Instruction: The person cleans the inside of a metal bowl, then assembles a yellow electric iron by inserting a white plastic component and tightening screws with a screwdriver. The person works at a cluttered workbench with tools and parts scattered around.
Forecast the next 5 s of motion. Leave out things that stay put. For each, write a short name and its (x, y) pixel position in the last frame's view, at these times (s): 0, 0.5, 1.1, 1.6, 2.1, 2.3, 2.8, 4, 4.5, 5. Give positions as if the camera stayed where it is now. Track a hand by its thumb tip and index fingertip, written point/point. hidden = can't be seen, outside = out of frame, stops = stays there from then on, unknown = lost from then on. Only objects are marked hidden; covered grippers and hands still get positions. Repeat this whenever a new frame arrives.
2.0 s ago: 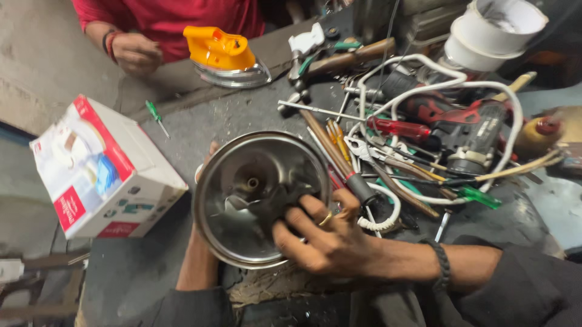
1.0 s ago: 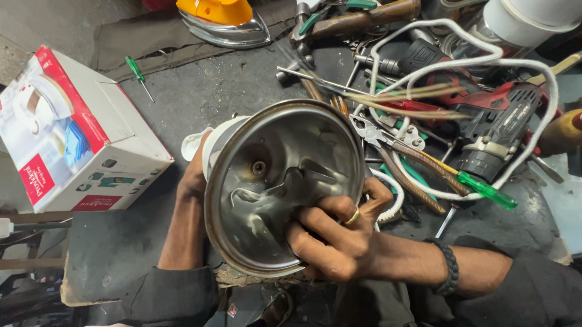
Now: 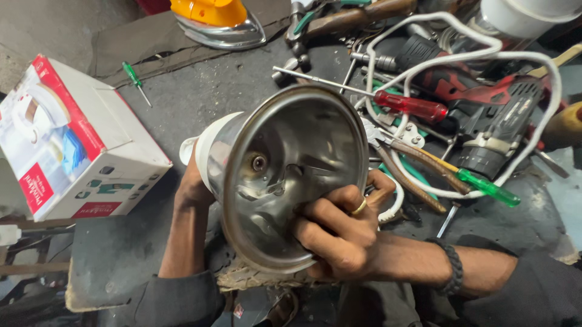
steel mixer jar with white base: (280, 177) (285, 161) (251, 190) (280, 194) (263, 225) (264, 216) (276, 188) (282, 208) stops
steel mixer blade: (282, 189) (303, 180) (276, 197) (285, 196) (264, 213) (262, 211) (253, 210) (259, 214) stops
left hand: (227, 156)/(232, 137) (241, 187)/(238, 161) (236, 188)/(234, 157) (234, 192)/(234, 162) (236, 194)/(238, 166) (239, 195)/(242, 168) (249, 197)/(255, 170) (252, 201)/(258, 177) (251, 201)/(257, 178) (251, 196)/(256, 174)
right hand: (290, 259)/(292, 221) (314, 234)/(317, 215) (311, 247)/(304, 229) (308, 254)/(304, 222) (298, 277)/(291, 243) (291, 257)/(283, 242) (276, 272)/(271, 238) (284, 281)/(277, 248) (280, 264)/(275, 245) (284, 277)/(277, 247)

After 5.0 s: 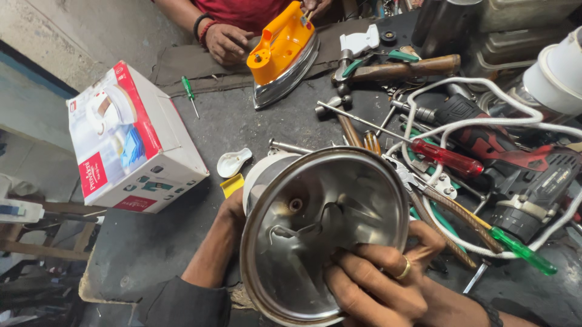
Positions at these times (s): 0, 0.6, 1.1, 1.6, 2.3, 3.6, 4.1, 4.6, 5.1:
steel mixer jar with white base: (320, 231) (314, 231) (319, 226) (303, 231) (288, 249) (295, 252) (302, 238) (283, 245) (264, 248)
steel mixer blade: (316, 233) (315, 232) (319, 230) (317, 234) (304, 260) (301, 264) (294, 257) (296, 259) (284, 256)
left hand: (283, 216)/(290, 196) (281, 216)/(288, 197) (282, 217)/(287, 199) (279, 216)/(284, 199) (280, 209)/(284, 192) (278, 206)/(283, 193) (274, 202)/(283, 176) (244, 150)/(271, 159) (220, 167)/(275, 175)
right hand: (333, 299)/(331, 268) (332, 293)/(327, 262) (332, 297)/(330, 261) (331, 291)/(331, 267) (323, 294)/(330, 296) (313, 311)/(310, 299) (319, 317)/(315, 288) (306, 306)/(300, 294) (295, 300)/(289, 287)

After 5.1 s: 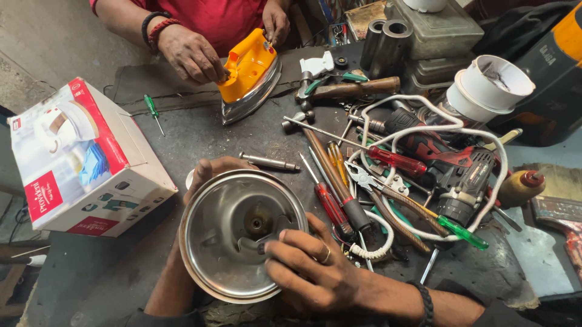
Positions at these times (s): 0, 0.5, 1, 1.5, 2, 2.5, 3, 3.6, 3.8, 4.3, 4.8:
steel mixer jar with white base: (246, 234) (249, 227) (258, 217) (269, 209) (264, 217) (255, 219) (254, 212) (248, 215) (250, 213) (258, 216) (251, 211)
steel mixer blade: (264, 243) (255, 247) (263, 238) (272, 225) (264, 230) stops
green-handled screwdriver with yellow shaft: (447, 224) (447, 224) (447, 224) (447, 224) (447, 224) (447, 224) (447, 224) (447, 224) (447, 224) (442, 225) (467, 187)
left hand: (200, 163)/(251, 171) (200, 168)/(244, 167) (189, 178)/(241, 156) (285, 171)/(299, 156) (248, 174)/(275, 178) (249, 170)/(273, 174) (246, 167)/(267, 171) (236, 168)/(253, 181) (237, 169)/(253, 184) (247, 169)/(262, 183) (242, 166)/(261, 173)
right hand: (277, 279)/(271, 266) (283, 266)/(276, 252) (290, 258)/(289, 243) (292, 258)/(291, 242) (279, 286)/(287, 258) (319, 215)/(311, 200) (321, 178)/(317, 167) (350, 146)/(350, 136) (359, 140)/(359, 131) (438, 236)/(437, 209) (468, 196)/(479, 176)

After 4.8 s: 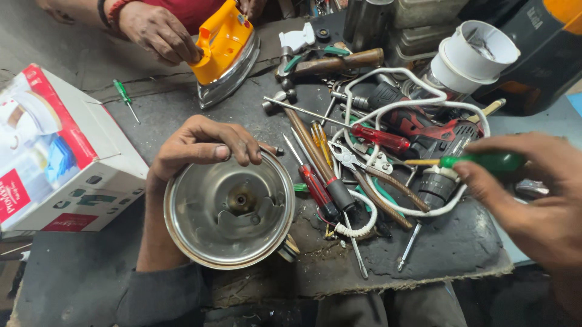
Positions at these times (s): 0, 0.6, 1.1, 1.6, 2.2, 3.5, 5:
green-handled screwdriver with yellow shaft: (462, 163) (373, 135) (378, 99) (371, 106) (241, 173) (201, 160) (227, 177)
pliers with brown handles: (366, 174) (366, 174) (366, 174) (366, 174) (366, 174) (366, 174) (457, 61)
left hand: (216, 155)/(239, 162) (217, 148)/(241, 158) (221, 156)/(243, 165) (229, 158)/(251, 164) (223, 155)/(245, 152) (216, 188)/(227, 169) (234, 206)/(248, 185)
right hand: (464, 172)/(475, 151) (380, 128)/(401, 81) (373, 101)/(395, 71) (361, 98)/(380, 70) (235, 195)/(231, 166) (334, 138)/(332, 126) (496, 117)/(488, 77)

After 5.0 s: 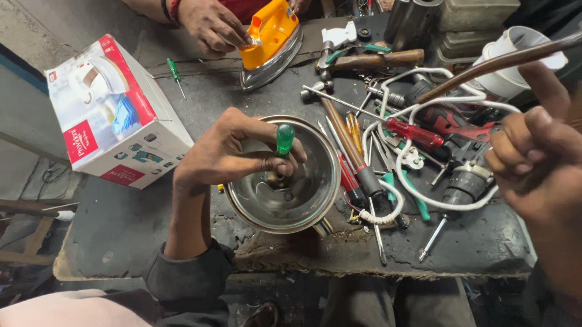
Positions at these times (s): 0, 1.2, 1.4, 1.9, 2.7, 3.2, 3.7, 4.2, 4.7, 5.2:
steel mixer jar with white base: (283, 176) (284, 179) (292, 184) (304, 191) (306, 188) (318, 195) (315, 196) (313, 203) (314, 189) (310, 190)
green-handled screwdriver with yellow shaft: (285, 144) (287, 152) (283, 159) (309, 172) (322, 180) (336, 189) (336, 189) (329, 195) (330, 189) (287, 179)
pliers with brown handles: (505, 64) (337, 148) (343, 144) (399, 152) (478, 211) (448, 208) (463, 201) (415, 235) (473, 225) (432, 182)
left hand: (284, 171)/(300, 154) (296, 174)/(305, 150) (297, 179)/(304, 161) (314, 183)/(316, 165) (316, 193)/(329, 174) (332, 199)/(341, 179) (326, 199)/(339, 178) (326, 200)/(337, 177) (327, 200)/(334, 182) (305, 181)/(304, 172)
right hand: (536, 118)/(532, 82) (324, 179)/(342, 133) (337, 180)/(348, 138) (390, 195)/(403, 140) (420, 236)/(473, 190) (453, 244)/(561, 195) (453, 255)/(556, 201) (438, 280)/(472, 230) (468, 256)/(556, 209) (448, 224)/(501, 160)

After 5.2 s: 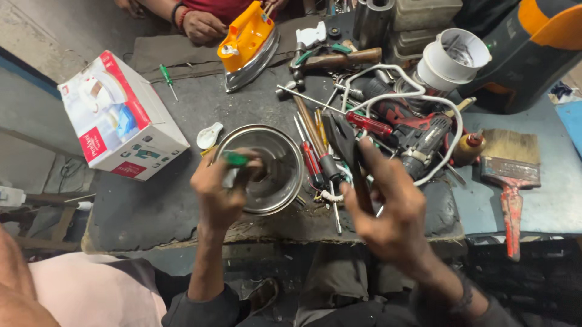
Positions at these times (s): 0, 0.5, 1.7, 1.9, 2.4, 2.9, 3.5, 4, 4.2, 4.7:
steel mixer jar with white base: (260, 170) (235, 152) outside outside outside stops
green-handled screwdriver with yellow shaft: (237, 161) (151, 169) (234, 54) (225, 74) (213, 79) (197, 87) (196, 84) (203, 81) stops
pliers with brown handles: (351, 159) (343, 156) (345, 147) stops
left hand: (252, 162)/(250, 156) (164, 171)/(178, 157) (243, 66)/(253, 73) (233, 78)/(240, 84) (221, 86)/(228, 84) (203, 90)/(214, 87) (203, 87)/(214, 85) (210, 84)/(220, 90) stops
right hand: (348, 187)/(367, 138) (344, 169)/(346, 143) outside (509, 16)/outside (451, 30)/outside (253, 34)/(228, 11) (252, 37)/(238, 14) (286, 97)/(284, 89) (304, 145)/(295, 130) (305, 130)/(294, 114)

